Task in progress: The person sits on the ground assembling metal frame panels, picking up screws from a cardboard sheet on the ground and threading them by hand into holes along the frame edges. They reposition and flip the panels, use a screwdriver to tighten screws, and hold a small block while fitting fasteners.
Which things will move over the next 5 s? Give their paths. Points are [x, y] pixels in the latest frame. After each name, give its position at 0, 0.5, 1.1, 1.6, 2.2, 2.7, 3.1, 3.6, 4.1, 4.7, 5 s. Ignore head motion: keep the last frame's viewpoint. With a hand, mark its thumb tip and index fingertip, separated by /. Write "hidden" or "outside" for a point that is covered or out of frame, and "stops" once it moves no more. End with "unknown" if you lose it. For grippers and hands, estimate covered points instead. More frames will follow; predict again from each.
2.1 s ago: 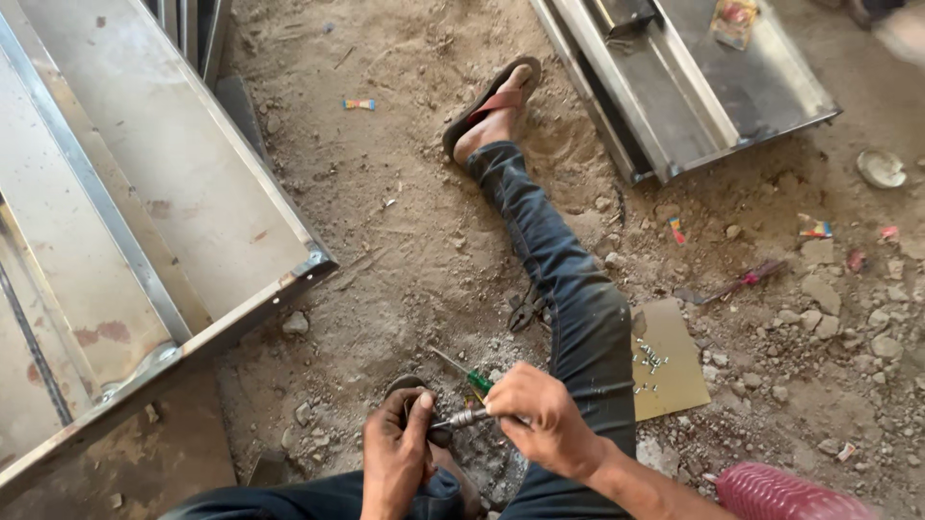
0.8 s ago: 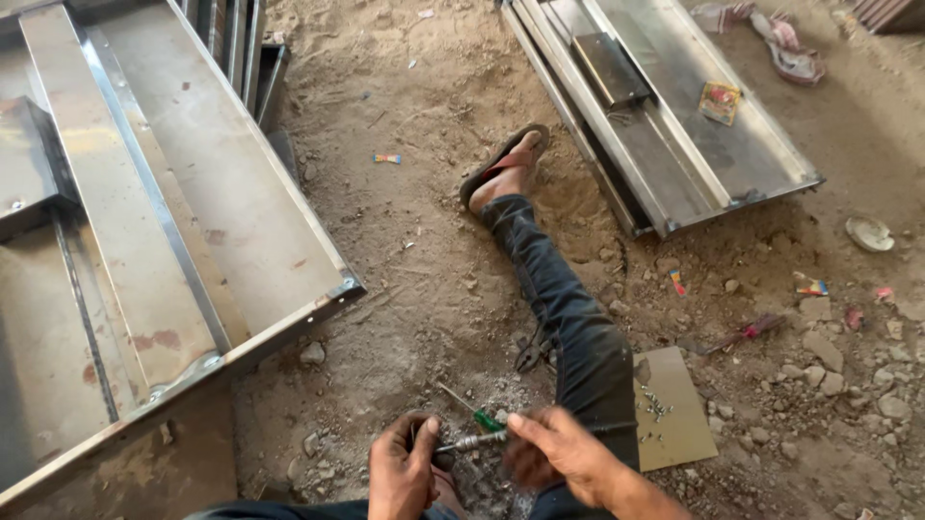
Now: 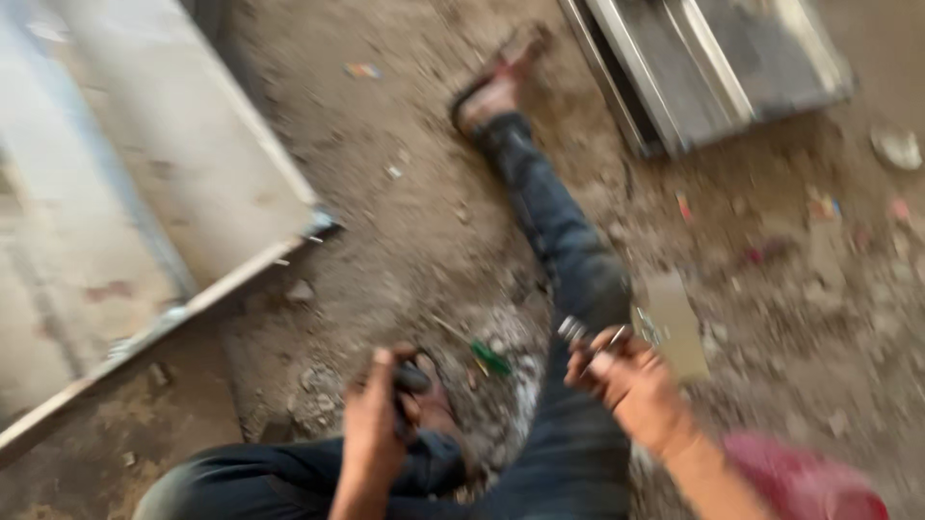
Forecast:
T-handle tap wrench: [581, 337] [711, 382] [680, 357] stops
small dark metal latch block: [406, 384] [303, 372] [240, 342] [292, 340] [465, 405] [465, 414] [466, 416] [459, 417] [416, 401] [425, 398] [423, 397]
small silver screw: hidden hidden hidden hidden [598, 362] [577, 358] [576, 355] [611, 337] hidden hidden hidden
left hand: [383, 357]/[409, 356] [288, 366]/[298, 344] [236, 332]/[249, 313] [287, 333]/[298, 327] [457, 408]/[472, 390] [462, 416]/[475, 399] [462, 417]/[476, 400] [454, 420]/[467, 402] [413, 406]/[420, 386] [422, 403]/[430, 384] [420, 403]/[428, 384]
right hand: [601, 362]/[601, 351] [694, 384]/[701, 371] [657, 358]/[667, 346] [638, 329]/[646, 324] [611, 365]/[605, 355] [591, 359]/[582, 352] [589, 355]/[576, 350] [618, 342]/[612, 337] [661, 332]/[664, 324] [649, 321]/[655, 314] [662, 320]/[664, 316]

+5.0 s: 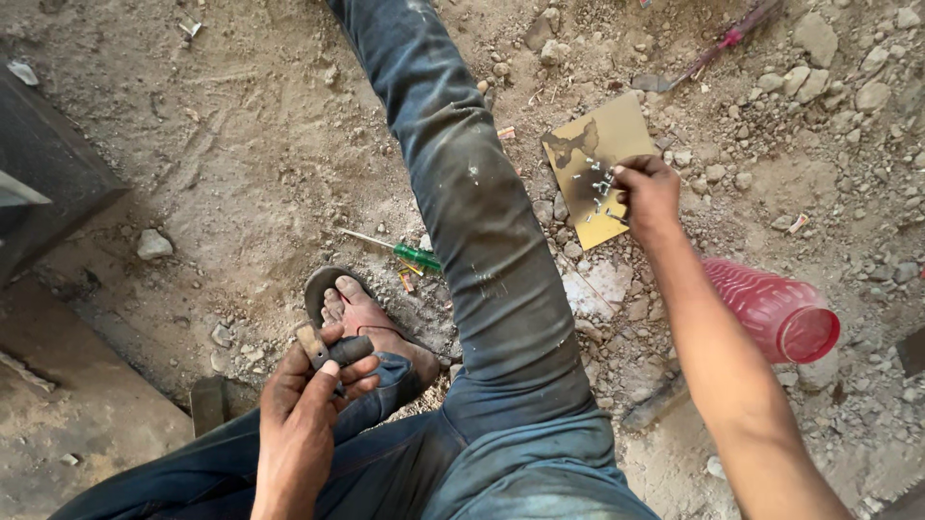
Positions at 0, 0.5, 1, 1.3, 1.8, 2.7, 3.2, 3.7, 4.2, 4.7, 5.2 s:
small dark metal latch block: [334, 351] [338, 351] [338, 351] [339, 351] [344, 335] [350, 325] [346, 348] stops
small silver screw: [613, 172] [598, 197] [591, 193] hidden hidden hidden hidden hidden hidden hidden hidden
small silver screw: hidden hidden hidden hidden hidden [592, 158] [520, 210] [503, 226] [507, 227] [563, 197] hidden
left hand: [329, 362]/[338, 331] [334, 360]/[343, 328] [335, 363]/[343, 331] [333, 362]/[342, 331] [342, 344]/[347, 314] [350, 335]/[352, 304] [341, 353]/[350, 320] [344, 354]/[353, 321] [345, 354]/[355, 321] [342, 361]/[351, 331] [344, 360]/[352, 331]
right hand: [614, 164]/[616, 159] [610, 198]/[611, 189] [595, 189]/[593, 182] [605, 169]/[609, 154] [599, 159]/[609, 152] [616, 138]/[611, 131] [537, 201]/[520, 194] [522, 218]/[505, 217] [528, 220]/[516, 219] [567, 193]/[565, 191] [590, 155]/[601, 145]

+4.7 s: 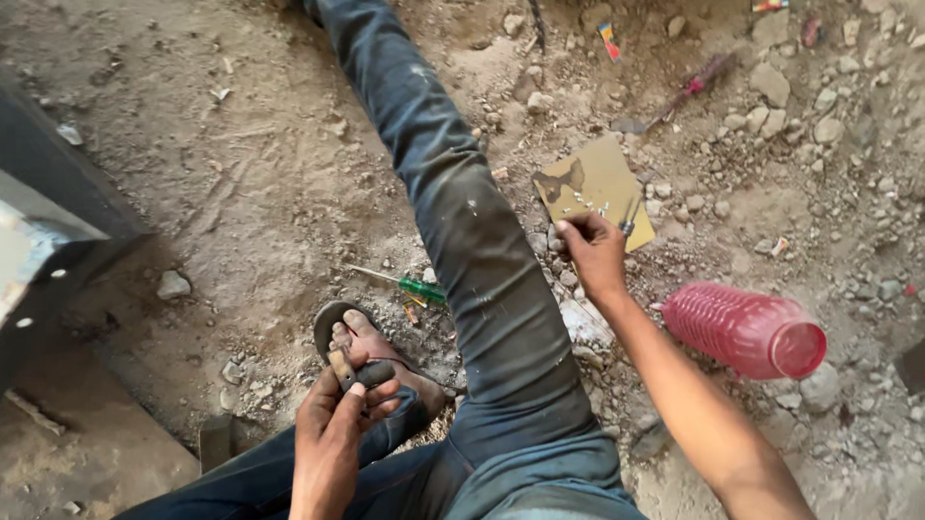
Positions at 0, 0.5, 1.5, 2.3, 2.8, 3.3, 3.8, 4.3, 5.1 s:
small dark metal latch block: [358, 376] [359, 374] [359, 375] [359, 378] [361, 376] [363, 374] [358, 376] [356, 378] outside
small silver screw: hidden [571, 208] [560, 220] [592, 225] hidden hidden hidden hidden hidden
small silver screw: hidden hidden hidden hidden hidden [599, 211] [577, 221] [554, 230] [376, 300]
left hand: [355, 385]/[363, 357] [357, 384]/[364, 357] [356, 383]/[364, 356] [357, 387]/[363, 359] [358, 386]/[364, 357] [361, 382]/[366, 355] [356, 386]/[362, 357] [353, 389]/[359, 357] outside
right hand: [560, 223]/[558, 221] [578, 189]/[587, 179] [576, 218]/[568, 220] [592, 219]/[595, 212] [608, 212]/[605, 199] [603, 217]/[605, 212] [577, 227]/[595, 221] [555, 240]/[577, 232] [391, 286]/[391, 285]

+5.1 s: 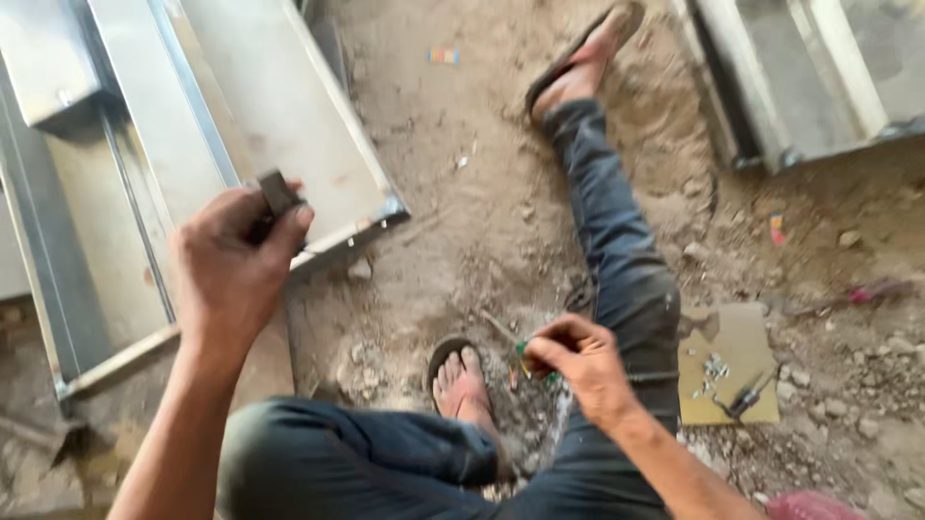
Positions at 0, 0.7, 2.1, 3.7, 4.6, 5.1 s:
small dark metal latch block: [276, 199] [306, 210] hidden hidden [386, 249] [387, 248]
small silver screw: [520, 347] hidden [384, 233] [380, 248] [439, 257] [434, 261]
left hand: [298, 217]/[284, 190] [307, 222]/[307, 210] unknown
right hand: [537, 341]/[536, 341] [411, 270]/[409, 261] [393, 244]/[394, 233] [389, 253]/[390, 244] [448, 269]/[450, 254] [442, 273]/[444, 258]

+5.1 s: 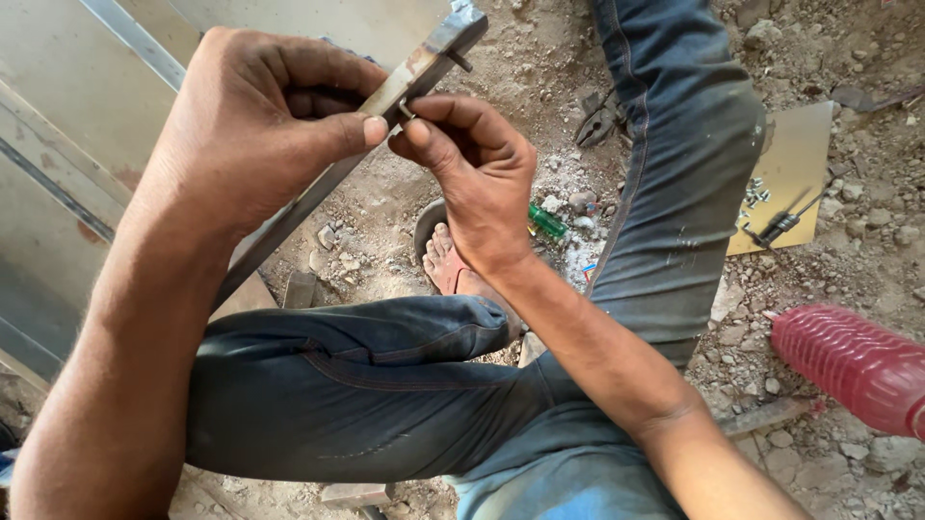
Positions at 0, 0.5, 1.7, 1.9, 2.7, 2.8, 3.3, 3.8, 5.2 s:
small dark metal latch block: [318, 104] [321, 94] [334, 71] [333, 71] [329, 69] [330, 67] [329, 70] [323, 75] [329, 78]
small silver screw: [406, 111] [401, 108] [396, 94] [394, 92] hidden hidden hidden hidden hidden
left hand: [381, 128]/[386, 83] [380, 124]/[392, 86] [381, 102]/[395, 72] [380, 101]/[393, 71] [381, 103]/[392, 71] [381, 102]/[392, 71] [382, 103]/[393, 71] [377, 113]/[370, 82] [379, 116]/[362, 85]
right hand: [422, 131]/[421, 104] [417, 119]/[416, 102] [409, 92]/[409, 79] [407, 85]/[400, 78] [409, 83]/[405, 90] [408, 81]/[408, 95] [403, 88]/[407, 87] stops

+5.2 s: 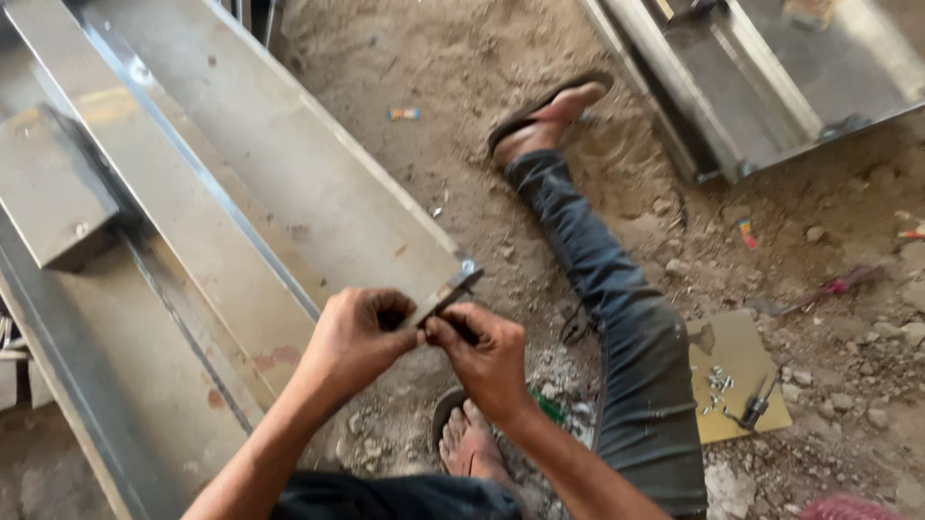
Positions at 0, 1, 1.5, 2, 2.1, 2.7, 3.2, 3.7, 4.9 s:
right hand: [431, 322]/[433, 317] [438, 328]/[436, 318] [436, 328]/[436, 320] [433, 322]/[437, 321] [434, 322]/[438, 318] [433, 320]/[439, 323] [438, 326]/[440, 318] [432, 338]/[433, 331] [445, 336]/[443, 333]

